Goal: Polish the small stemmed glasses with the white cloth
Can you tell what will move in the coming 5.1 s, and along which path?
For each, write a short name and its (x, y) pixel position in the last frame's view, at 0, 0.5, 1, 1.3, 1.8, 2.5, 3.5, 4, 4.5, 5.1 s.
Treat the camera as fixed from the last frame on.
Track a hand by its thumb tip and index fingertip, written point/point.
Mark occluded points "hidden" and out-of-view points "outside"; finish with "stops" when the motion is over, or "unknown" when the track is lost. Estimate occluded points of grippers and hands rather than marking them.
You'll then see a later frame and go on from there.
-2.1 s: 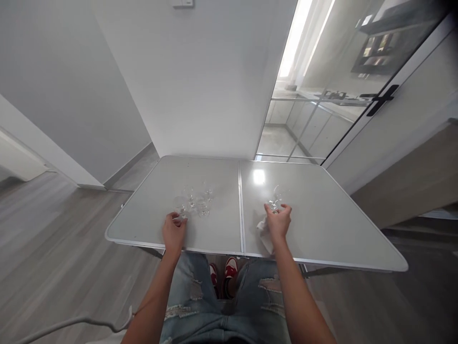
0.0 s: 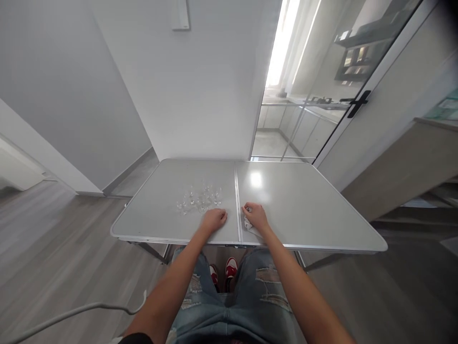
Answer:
small clear stemmed glass: (218, 196) (218, 196) (218, 196) (218, 196) (218, 196) (219, 197) (232, 211) (228, 206) (226, 205) (230, 211)
white cloth: (248, 225) (251, 223) (251, 222) (251, 223) (251, 222) (251, 224) (245, 214) (263, 215) (272, 214) (251, 209)
left hand: (226, 215)/(223, 220) (224, 216)/(223, 220) (225, 215)/(223, 220) (225, 215)/(223, 221) (222, 214)/(219, 208) (223, 202)/(218, 198) (237, 211)/(236, 209) (228, 205)/(227, 201) (228, 207)/(229, 202) (229, 211)/(232, 208)
right hand: (244, 208)/(244, 212) (248, 205)/(250, 211) (247, 205)/(249, 210) (248, 205)/(249, 209) (247, 205)/(248, 210) (247, 204)/(249, 210) (247, 199)/(245, 196) (284, 200)/(279, 205) (283, 204)/(280, 205) (241, 220)/(240, 200)

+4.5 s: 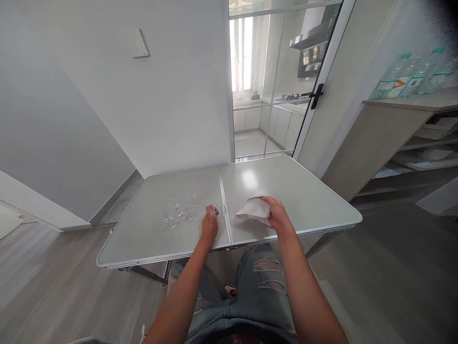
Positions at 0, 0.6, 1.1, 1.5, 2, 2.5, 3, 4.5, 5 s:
white cloth: (254, 210) (234, 210) (229, 211) (235, 203) (245, 214) (244, 215) (228, 213) (235, 209) (233, 212)
left hand: (215, 212)/(215, 208) (217, 216)/(220, 213) (226, 219)/(223, 207) (227, 218)/(223, 207) (223, 215)/(217, 207) (225, 215)/(218, 207) stops
right hand: (261, 199)/(260, 200) (227, 222)/(223, 203) (233, 212)/(228, 198) (238, 219)/(221, 205) (247, 203)/(247, 200) (253, 199)/(254, 202) (236, 222)/(230, 200) (244, 221)/(242, 227) (235, 217)/(238, 216)

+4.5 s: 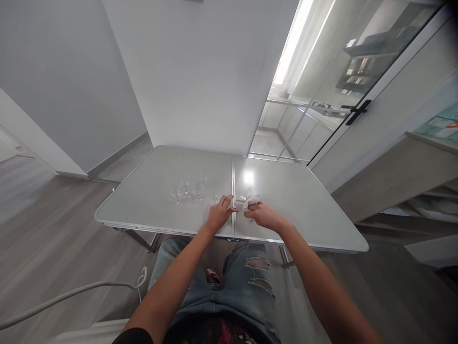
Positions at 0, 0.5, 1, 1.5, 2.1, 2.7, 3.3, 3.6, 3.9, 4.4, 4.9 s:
white cloth: (248, 204) (249, 207) (247, 204) (246, 207) (242, 207) (247, 204) (241, 206) (241, 208) (236, 206) (238, 208) (257, 196)
right hand: (254, 218)/(251, 224) (249, 213)/(253, 212) (249, 209)/(250, 203) (251, 212)/(251, 207) (248, 212)/(247, 206) (255, 199)/(252, 194) (243, 208)/(242, 201) (249, 215)/(234, 207) (241, 210)/(235, 196) (242, 212)/(232, 206) (261, 200)/(258, 196)

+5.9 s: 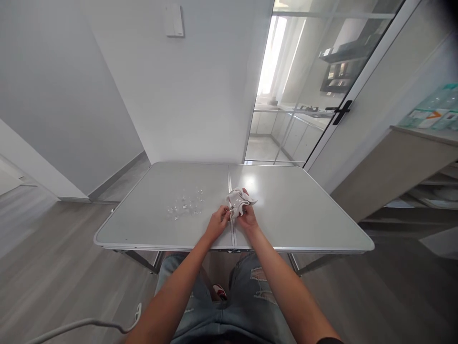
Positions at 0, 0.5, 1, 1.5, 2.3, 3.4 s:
white cloth: (240, 201) (240, 201) (236, 198) (232, 204) (231, 199) (235, 202)
left hand: (230, 213)/(231, 209) (231, 215)/(232, 221) (229, 213)/(227, 220) (231, 215)/(229, 222) (225, 210)/(225, 217) (229, 214)/(227, 223)
right hand: (243, 203)/(243, 192) (240, 206)/(241, 195) (231, 212)/(228, 203) (228, 209)/(233, 209) (239, 198)/(231, 199) (231, 200)/(230, 200)

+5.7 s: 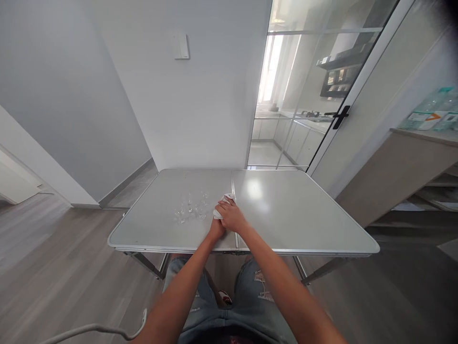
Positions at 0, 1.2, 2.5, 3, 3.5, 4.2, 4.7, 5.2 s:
white cloth: (223, 205) (228, 210) (235, 220) (242, 228) (245, 226) (244, 221) (233, 220) (239, 227)
right hand: (222, 217)/(214, 209) (229, 209)/(234, 197) (236, 217)/(233, 216) (239, 225)/(237, 225) (236, 218)/(236, 222) (234, 215)/(234, 217) (235, 223)/(234, 222) (231, 224)/(233, 225)

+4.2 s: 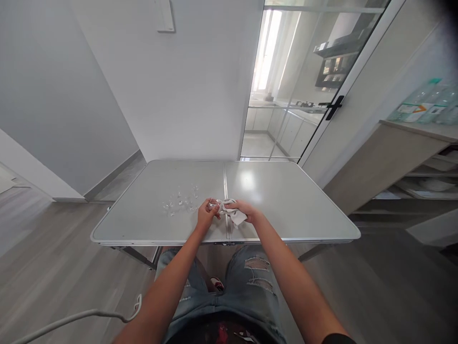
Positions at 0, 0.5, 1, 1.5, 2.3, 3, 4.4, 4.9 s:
white cloth: (235, 213) (224, 212) (230, 219) (231, 219) (225, 218) (222, 214) (241, 201) (231, 203)
left hand: (219, 206)/(218, 203) (217, 204)/(214, 201) (218, 206)/(216, 203) (217, 205)/(216, 203) (216, 204)/(214, 203) (216, 204)/(213, 203) (211, 201)/(208, 200) (213, 202)/(208, 198)
right hand: (225, 207)/(225, 209) (226, 215)/(225, 214) (223, 217)/(225, 217) (222, 212)/(224, 216) (221, 215)/(223, 215) (226, 215)/(224, 214) (244, 200)/(242, 196) (229, 209)/(231, 196)

